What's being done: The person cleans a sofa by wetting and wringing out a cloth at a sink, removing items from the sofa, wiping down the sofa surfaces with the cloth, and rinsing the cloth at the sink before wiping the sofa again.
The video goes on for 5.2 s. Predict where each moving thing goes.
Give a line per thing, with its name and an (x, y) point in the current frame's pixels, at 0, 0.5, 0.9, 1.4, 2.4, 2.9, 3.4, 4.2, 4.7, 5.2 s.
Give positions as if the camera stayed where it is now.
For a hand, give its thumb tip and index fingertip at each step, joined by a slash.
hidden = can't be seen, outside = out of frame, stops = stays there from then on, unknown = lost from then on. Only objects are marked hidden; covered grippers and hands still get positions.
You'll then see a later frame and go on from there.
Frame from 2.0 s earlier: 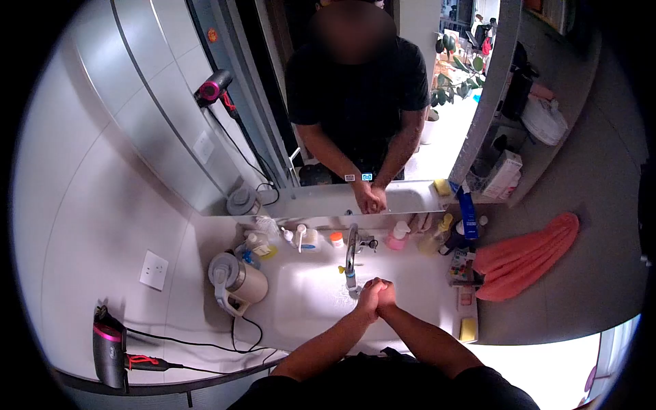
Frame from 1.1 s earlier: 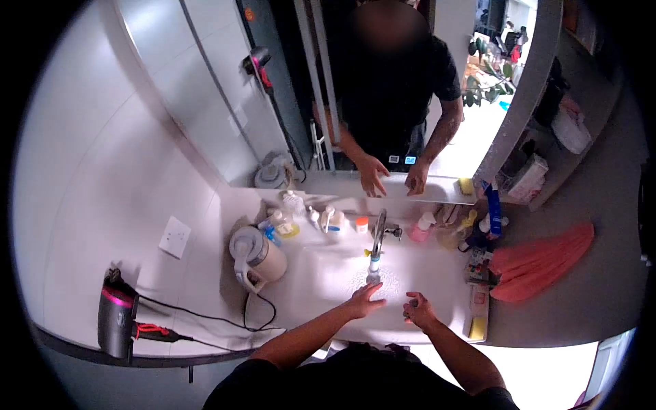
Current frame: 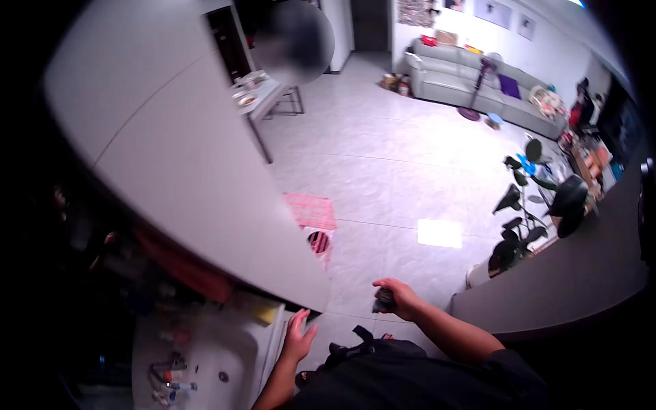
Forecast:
grey-green cleaning cloth: (384, 300) (345, 313) (312, 321) (269, 330) (187, 366) (194, 369) (206, 371) hidden hidden hidden
left hand: (318, 326)/(309, 312) (407, 189)/(412, 189) (410, 188)/(405, 177) (252, 341)/(250, 333) (184, 367)/(179, 365) (193, 367)/(188, 368) (211, 366)/(212, 363) (215, 370)/(213, 373) (188, 370)/(190, 371) (237, 391)/(231, 387)
right hand: (381, 283)/(375, 285) (412, 191)/(408, 187) (403, 186)/(392, 189) (261, 314)/(264, 319) (190, 375)/(192, 364) (180, 360)/(192, 366) (200, 368)/(209, 368) (204, 364)/(202, 361) (186, 365)/(185, 364) (216, 378)/(211, 361)

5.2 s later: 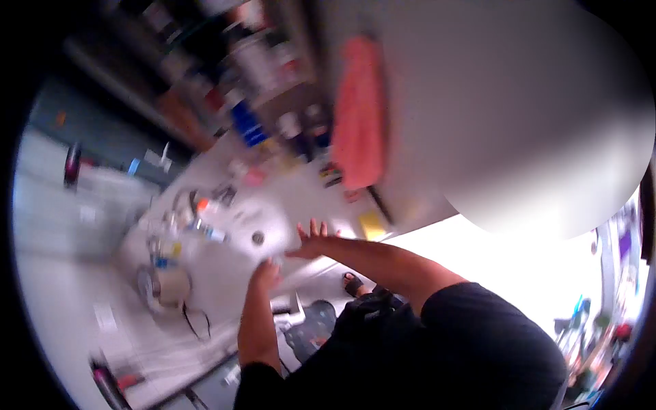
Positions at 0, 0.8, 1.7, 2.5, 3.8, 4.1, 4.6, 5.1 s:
grey-green cleaning cloth: hidden (404, 279) (577, 160) (620, 197) (626, 164) (613, 171) (602, 171) (605, 168)
left hand: (271, 266)/(267, 257) (401, 281)/(394, 281) (578, 160)/(576, 157) (620, 197)/(620, 197) (620, 156)/(619, 156) (605, 151)/(603, 150) (596, 151)/(595, 145) (602, 146)/(600, 143)
right hand: (280, 260)/(284, 232) (569, 229)/(577, 217) unknown

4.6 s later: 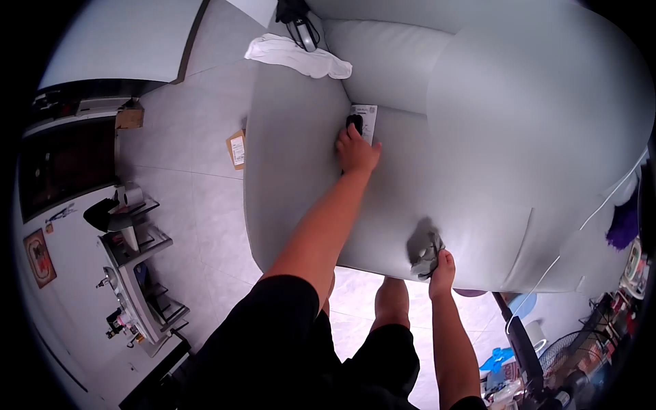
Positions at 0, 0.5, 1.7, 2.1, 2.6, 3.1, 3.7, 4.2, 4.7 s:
grey-green cleaning cloth: (427, 254) (438, 240) (462, 220) (436, 174) (380, 179) (327, 271) (291, 230) (275, 249) (245, 185)
white spiral notepad: (365, 121) (383, 118) hidden hidden hidden hidden hidden hidden hidden
left hand: (376, 146)/(352, 126) (367, 130)/(354, 109) unknown
right hand: (443, 250)/(436, 250) (454, 237)/(447, 238) (471, 218)/(470, 214) (460, 179)/(451, 181) (444, 132)/(446, 135) unknown

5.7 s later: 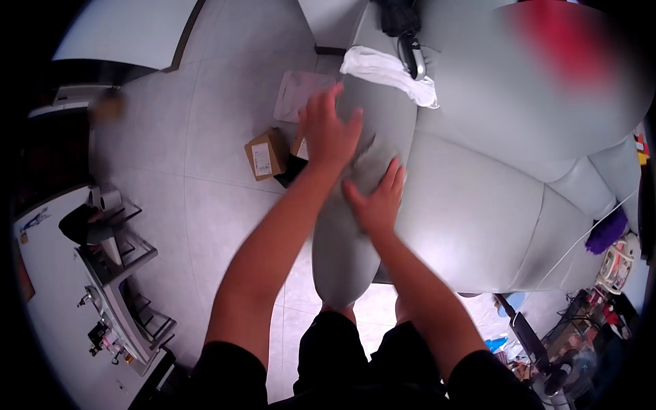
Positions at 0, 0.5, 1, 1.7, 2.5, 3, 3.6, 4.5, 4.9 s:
grey-green cleaning cloth: (373, 172) (377, 191) (383, 188) (398, 134) (376, 6) (359, 220) (379, 129) (384, 107) (376, 142)
white sock: (390, 74) (421, 113) hidden hidden hidden hidden hidden hidden hidden
black folded umbrella: (404, 31) (404, 31) (404, 31) (397, 3) (250, 177) (298, 97) (373, 24) (407, 32) (420, 66)
left hand: (358, 116)/(343, 92) (404, 112)/(407, 101) unknown
right hand: (348, 182)/(399, 158) (347, 203)/(396, 179) (349, 203)/(396, 180) (346, 137)/(393, 112) (358, 19)/outside (336, 226)/(372, 188) (348, 144)/(372, 104) (347, 106)/(392, 77) (358, 144)/(372, 116)

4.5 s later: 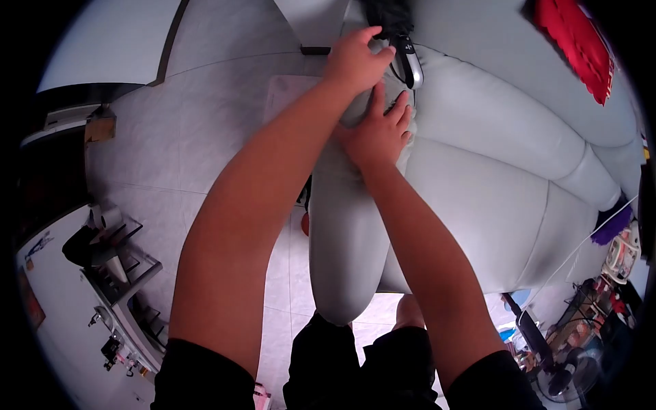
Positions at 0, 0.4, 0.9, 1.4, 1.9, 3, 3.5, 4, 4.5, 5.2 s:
grey-green cleaning cloth: (374, 123) (366, 165) (359, 285) (354, 149) (346, 228) (393, 134) (391, 174) (381, 261) (391, 134) (392, 264)
black folded umbrella: (396, 31) (415, 66) stops
left hand: (392, 50)/(375, 29) (367, 186)/(367, 154) (357, 318)/(348, 294) (353, 161)/(341, 127) (345, 257)/(345, 229) (396, 154)/(388, 124) (381, 154)/(380, 125) (387, 159)/(382, 128) (384, 158)/(380, 128) unknown
right hand: (332, 125)/(381, 85) (348, 166)/(360, 134) (335, 299)/(340, 283) (337, 145)/(340, 116) (334, 231)/(335, 206) (366, 141)/(403, 110) (388, 168)/(410, 146) (366, 265)/(389, 241) (386, 122)/(414, 115) (370, 252)/(392, 226)

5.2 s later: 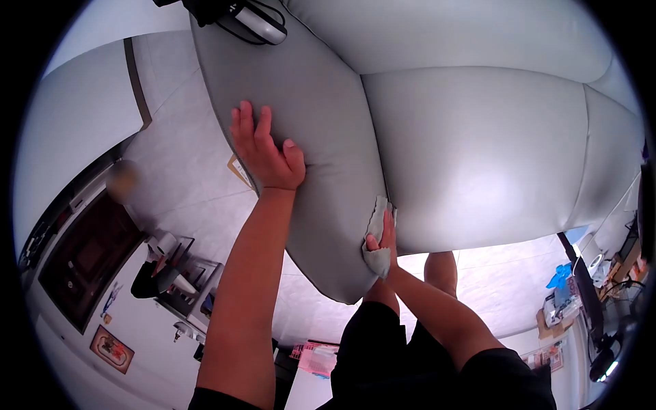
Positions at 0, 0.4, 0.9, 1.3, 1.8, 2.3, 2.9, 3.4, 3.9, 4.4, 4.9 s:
grey-green cleaning cloth: (377, 238) (344, 132) (417, 198) (491, 66) outside (568, 24) (356, 5) (546, 14) (556, 30) (375, 7) (590, 51)
right hand: (346, 230)/(369, 192) (334, 147)/(353, 100) (382, 183)/(391, 160) (398, 29)/outside (411, 15)/outside unknown

